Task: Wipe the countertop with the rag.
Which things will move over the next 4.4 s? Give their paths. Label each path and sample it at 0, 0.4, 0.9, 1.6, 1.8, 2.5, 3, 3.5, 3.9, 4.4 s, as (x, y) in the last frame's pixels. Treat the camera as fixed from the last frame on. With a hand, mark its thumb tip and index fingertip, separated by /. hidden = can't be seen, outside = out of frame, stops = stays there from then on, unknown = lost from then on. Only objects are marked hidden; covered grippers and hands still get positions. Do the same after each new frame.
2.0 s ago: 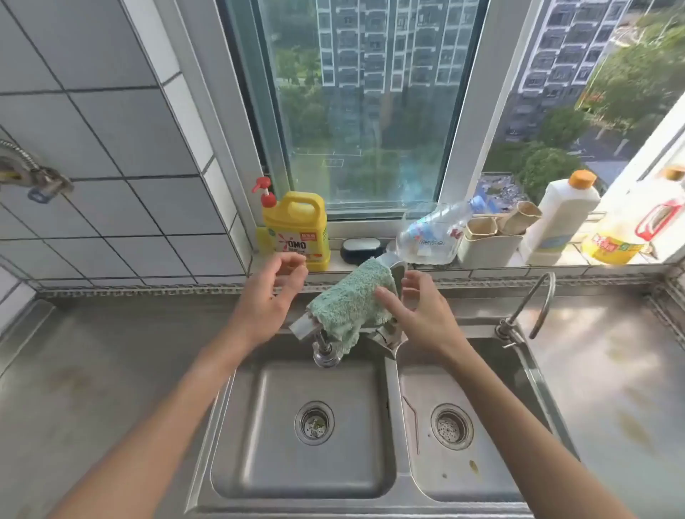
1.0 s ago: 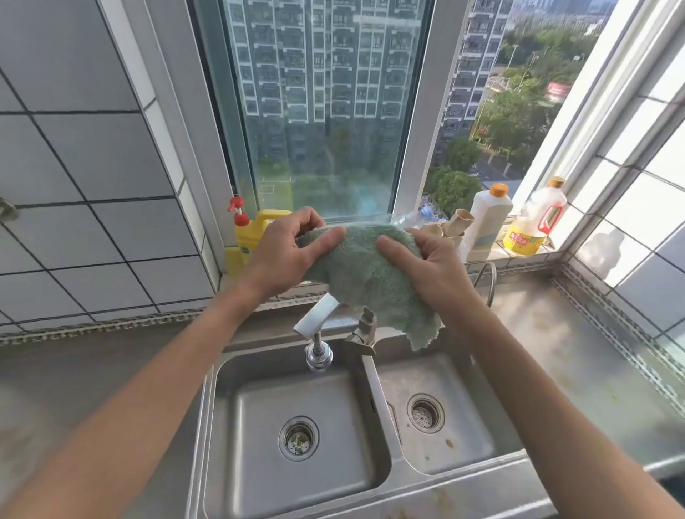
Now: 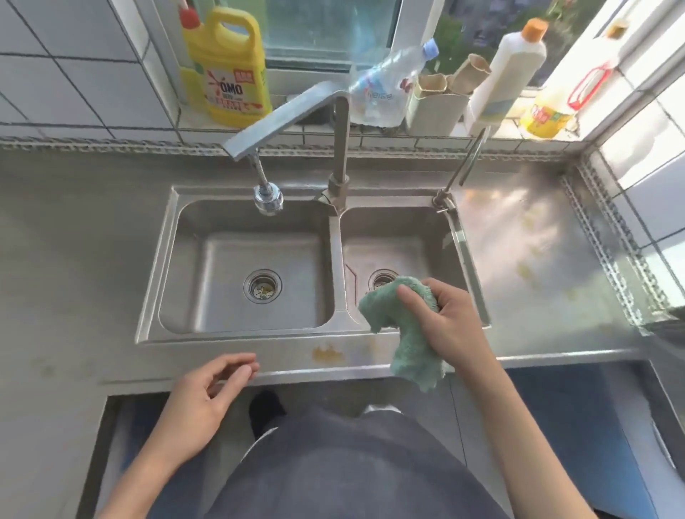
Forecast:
green rag: (407, 326) (453, 341) outside outside outside outside hidden hidden hidden outside
left hand: (249, 373)/(260, 359) (325, 444)/(331, 430) outside outside outside unknown
right hand: (399, 288)/(405, 306) (423, 306)/(449, 319) outside outside outside outside unknown

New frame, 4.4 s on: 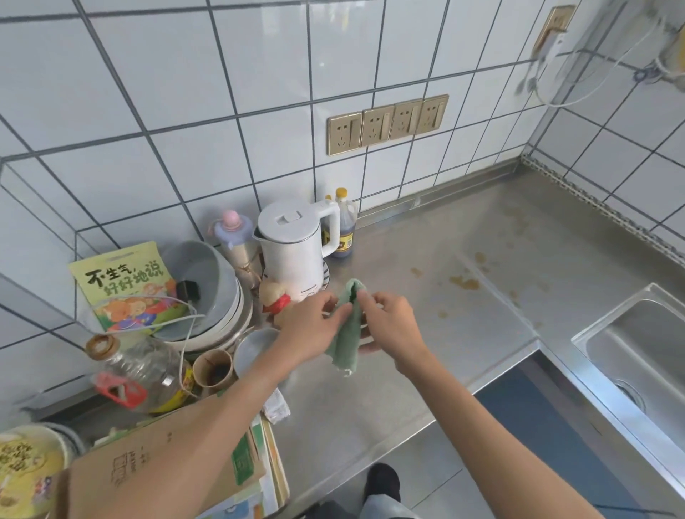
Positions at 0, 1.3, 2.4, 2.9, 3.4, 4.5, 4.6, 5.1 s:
green rag: (348, 330) (395, 379) (381, 361) (388, 307) (397, 317) (444, 370) (468, 355) (470, 341)
left hand: (351, 303)/(340, 315) (352, 370)/(342, 349) (346, 364)/(336, 338) (348, 361)/(336, 336) (348, 361)/(336, 337) (365, 330)/(365, 312) (368, 317)/(363, 299) (371, 304)/(359, 289)
right hand: (359, 290)/(354, 311) (380, 390)/(390, 365) (366, 378)/(365, 357) (371, 312)/(373, 297) (382, 325)/(381, 309) (435, 386)/(433, 364) (452, 363)/(456, 343) (462, 352)/(459, 334)

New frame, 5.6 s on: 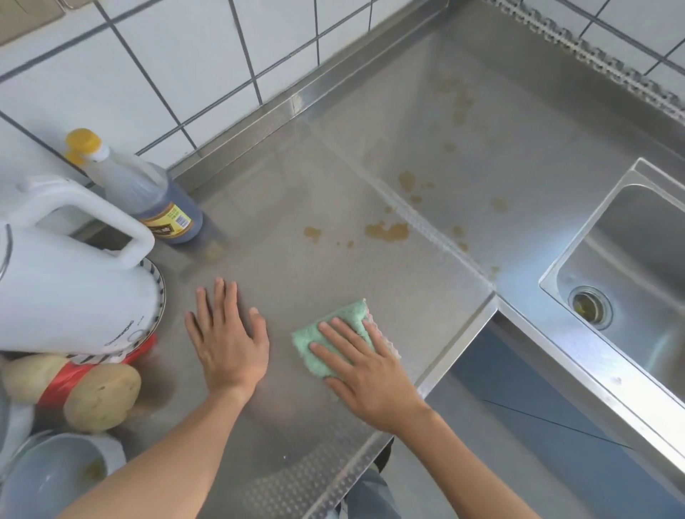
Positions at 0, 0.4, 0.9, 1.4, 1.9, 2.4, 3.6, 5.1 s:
green rag: (340, 339) (355, 278) (405, 306) (346, 333) (297, 270) (312, 217) (353, 299) (455, 281)
left hand: (247, 312)/(226, 287) (248, 313)/(228, 288) (249, 313)/(228, 289) (249, 314)/(229, 290) (249, 315)/(230, 290) (256, 315)/(236, 290) (249, 312)/(227, 288) (334, 273)/(311, 250)
right hand: (330, 374)/(319, 342) (329, 290)/(334, 261) (383, 321)/(387, 291) (334, 366)/(330, 331) (274, 289)/(276, 261) (288, 226)/(292, 202) (347, 325)/(338, 298) (432, 291)/(436, 263)

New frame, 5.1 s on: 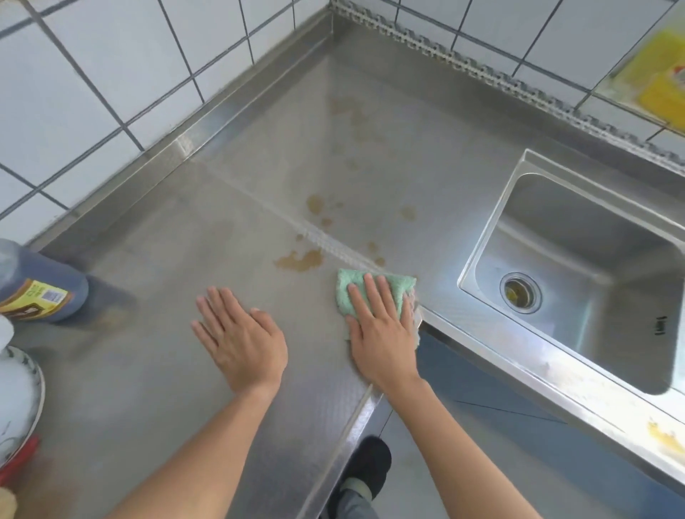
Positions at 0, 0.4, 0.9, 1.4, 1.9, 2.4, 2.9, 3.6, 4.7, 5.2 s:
green rag: (376, 300) (403, 305) (377, 301) (345, 281) (372, 246) (378, 272) (327, 310) (345, 297) (364, 271) (382, 213)
left hand: (249, 317)/(220, 297) (249, 317)/(218, 296) (249, 315)/(217, 296) (248, 315)/(216, 296) (246, 315)/(217, 295) (242, 323)/(216, 303) (207, 311)/(184, 287) (207, 312)/(186, 289) (290, 256)/(256, 245) (289, 257)/(254, 247)
right hand: (354, 315)/(355, 284) (398, 334)/(389, 303) (374, 332)/(361, 304) (333, 307)/(325, 280) (348, 263)/(348, 238) (361, 288)/(360, 261) (322, 340)/(312, 310) (338, 316)/(328, 287) (358, 297)/(346, 275) (368, 231)/(362, 207)

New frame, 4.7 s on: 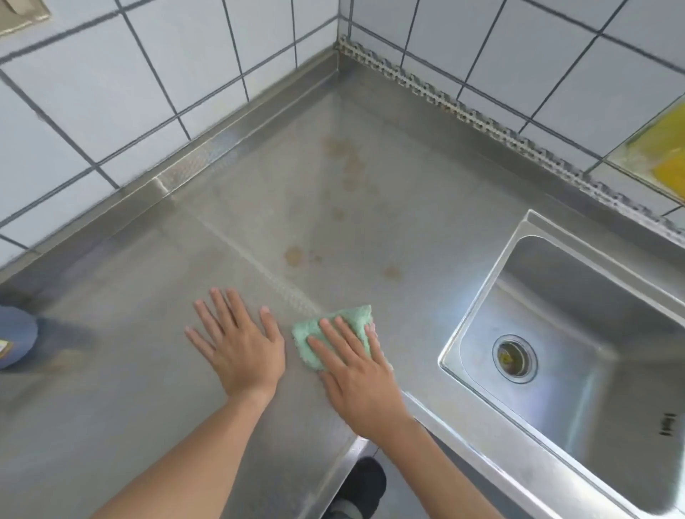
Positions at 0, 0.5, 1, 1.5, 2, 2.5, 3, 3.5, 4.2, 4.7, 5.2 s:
green rag: (336, 337) (365, 271) (419, 251) (379, 307) (290, 301) (266, 253) (317, 231) (363, 272) (416, 229) (355, 227) (302, 207)
left hand: (259, 313)/(225, 296) (257, 314)/(222, 298) (258, 314)/(222, 298) (256, 312)/(228, 296) (225, 295)/(198, 270) (225, 296)/(199, 272) (223, 294)/(199, 270) (224, 295)/(201, 273) (272, 233)/(248, 216) stops
right hand: (325, 368)/(316, 339) (347, 290)/(344, 262) (398, 263)/(399, 240) (374, 333)/(363, 306) (277, 335)/(269, 309) (243, 271)/(242, 247) (291, 241)/(300, 220) (351, 296)/(345, 271) (402, 246)/(399, 227) (349, 253)/(339, 233) (291, 227)/(282, 209)

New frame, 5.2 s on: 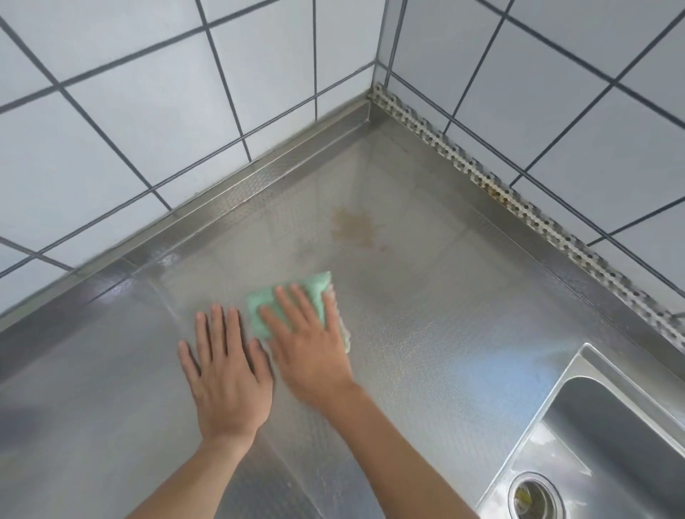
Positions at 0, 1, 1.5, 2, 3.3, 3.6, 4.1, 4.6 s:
green rag: (295, 308) (406, 236) (299, 264) (378, 154) (324, 334) (499, 331) (351, 413) (465, 335)
left hand: (247, 344)/(224, 314) (248, 344)/(224, 315) (247, 345)/(222, 316) (250, 344)/(226, 313) (249, 347)/(225, 316) (250, 348)/(226, 317) (262, 386)/(245, 350) (317, 484)/(304, 432)
right hand: (276, 337)/(270, 307) (391, 249)/(389, 228) (289, 296)/(280, 273) (354, 158)/(359, 141) (311, 367)/(298, 339) (480, 348)/(481, 318) (331, 455)/(322, 415) (432, 341)/(438, 311)

